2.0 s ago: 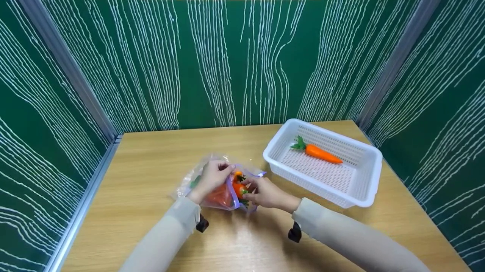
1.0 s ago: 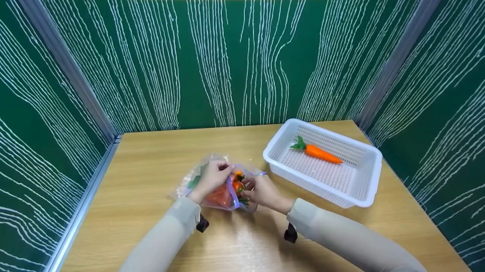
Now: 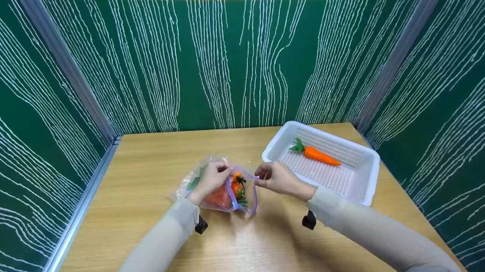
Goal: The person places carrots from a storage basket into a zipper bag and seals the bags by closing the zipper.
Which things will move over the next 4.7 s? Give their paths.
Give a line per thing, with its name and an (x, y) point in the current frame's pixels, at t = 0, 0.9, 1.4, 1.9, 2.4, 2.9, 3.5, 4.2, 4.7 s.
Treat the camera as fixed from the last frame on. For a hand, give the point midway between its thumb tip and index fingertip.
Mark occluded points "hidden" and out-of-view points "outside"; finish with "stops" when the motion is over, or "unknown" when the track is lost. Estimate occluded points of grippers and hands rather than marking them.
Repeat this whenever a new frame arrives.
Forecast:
right hand: (265, 179) (281, 160) (296, 148) (313, 139) (326, 139) (331, 143) (326, 153) (328, 157) (326, 163)

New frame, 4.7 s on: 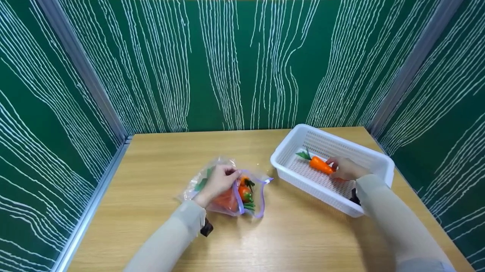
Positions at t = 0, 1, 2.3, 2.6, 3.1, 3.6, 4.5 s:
orange carrot with green leaves: (324, 167) (326, 161) (314, 158) (307, 159) (295, 167) (289, 178) (280, 197)
right hand: (336, 169) (339, 164) (326, 162) (320, 164) (309, 172) (305, 183) (298, 201)

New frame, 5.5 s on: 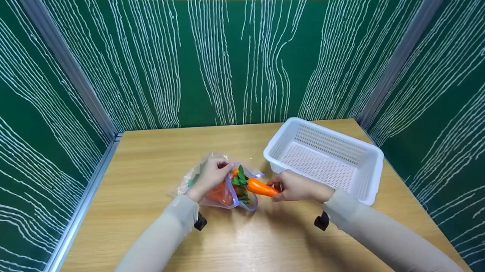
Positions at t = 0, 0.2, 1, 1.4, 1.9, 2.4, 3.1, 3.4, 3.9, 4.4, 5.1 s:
orange carrot with green leaves: (263, 189) (260, 189) (246, 186) (241, 187) (243, 190) (244, 190) (237, 186) stops
right hand: (279, 194) (276, 193) (258, 189) (251, 190) (257, 196) (261, 195) (249, 189) (246, 186) (243, 185) (260, 179) (269, 177)

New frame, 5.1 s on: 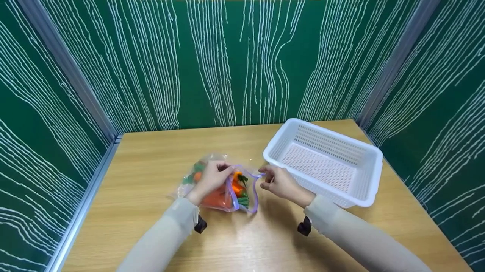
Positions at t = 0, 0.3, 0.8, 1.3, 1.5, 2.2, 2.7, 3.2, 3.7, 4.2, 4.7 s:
clear printed zipper bag with purple seal: (219, 187) (218, 187) (218, 188) (219, 189) (223, 186) (225, 183) (226, 183) (227, 180) (229, 174) (230, 160) (226, 161)
left hand: (245, 168) (245, 168) (246, 169) (239, 169) (235, 173) (245, 194) (250, 203) (246, 199) (234, 190) (211, 165) (194, 144)
right hand: (269, 178) (267, 176) (266, 177) (266, 174) (269, 172) (271, 167) (272, 166) (273, 164) (275, 158) (277, 148) (277, 138)

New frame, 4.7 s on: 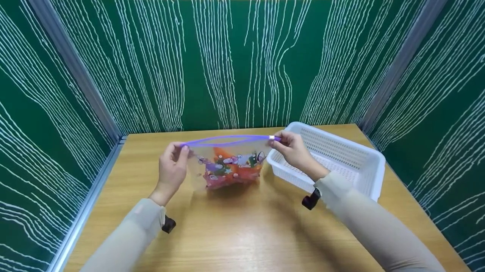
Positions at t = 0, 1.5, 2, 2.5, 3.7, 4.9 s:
left hand: (197, 146) (216, 123) (253, 137) (260, 137) (257, 137) (242, 136)
right hand: (280, 141) (273, 139) (266, 140) (265, 139) (267, 134) (281, 132)

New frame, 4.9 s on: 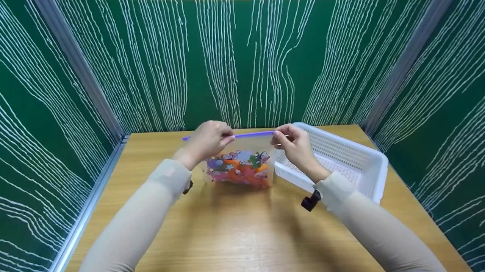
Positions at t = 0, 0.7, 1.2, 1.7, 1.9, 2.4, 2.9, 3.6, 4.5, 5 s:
clear printed zipper bag with purple seal: (237, 161) (239, 159) (239, 159) (240, 160) (239, 160) (239, 160) (239, 159) (238, 181) (234, 182) (234, 188)
left hand: (245, 136) (233, 139) (224, 140) (217, 142) (214, 143) (206, 146) (205, 144) (201, 151) (203, 146) (206, 149)
right hand: (284, 132) (289, 132) (290, 131) (290, 132) (290, 132) (290, 133) (291, 133) (287, 140) (270, 163) (267, 173)

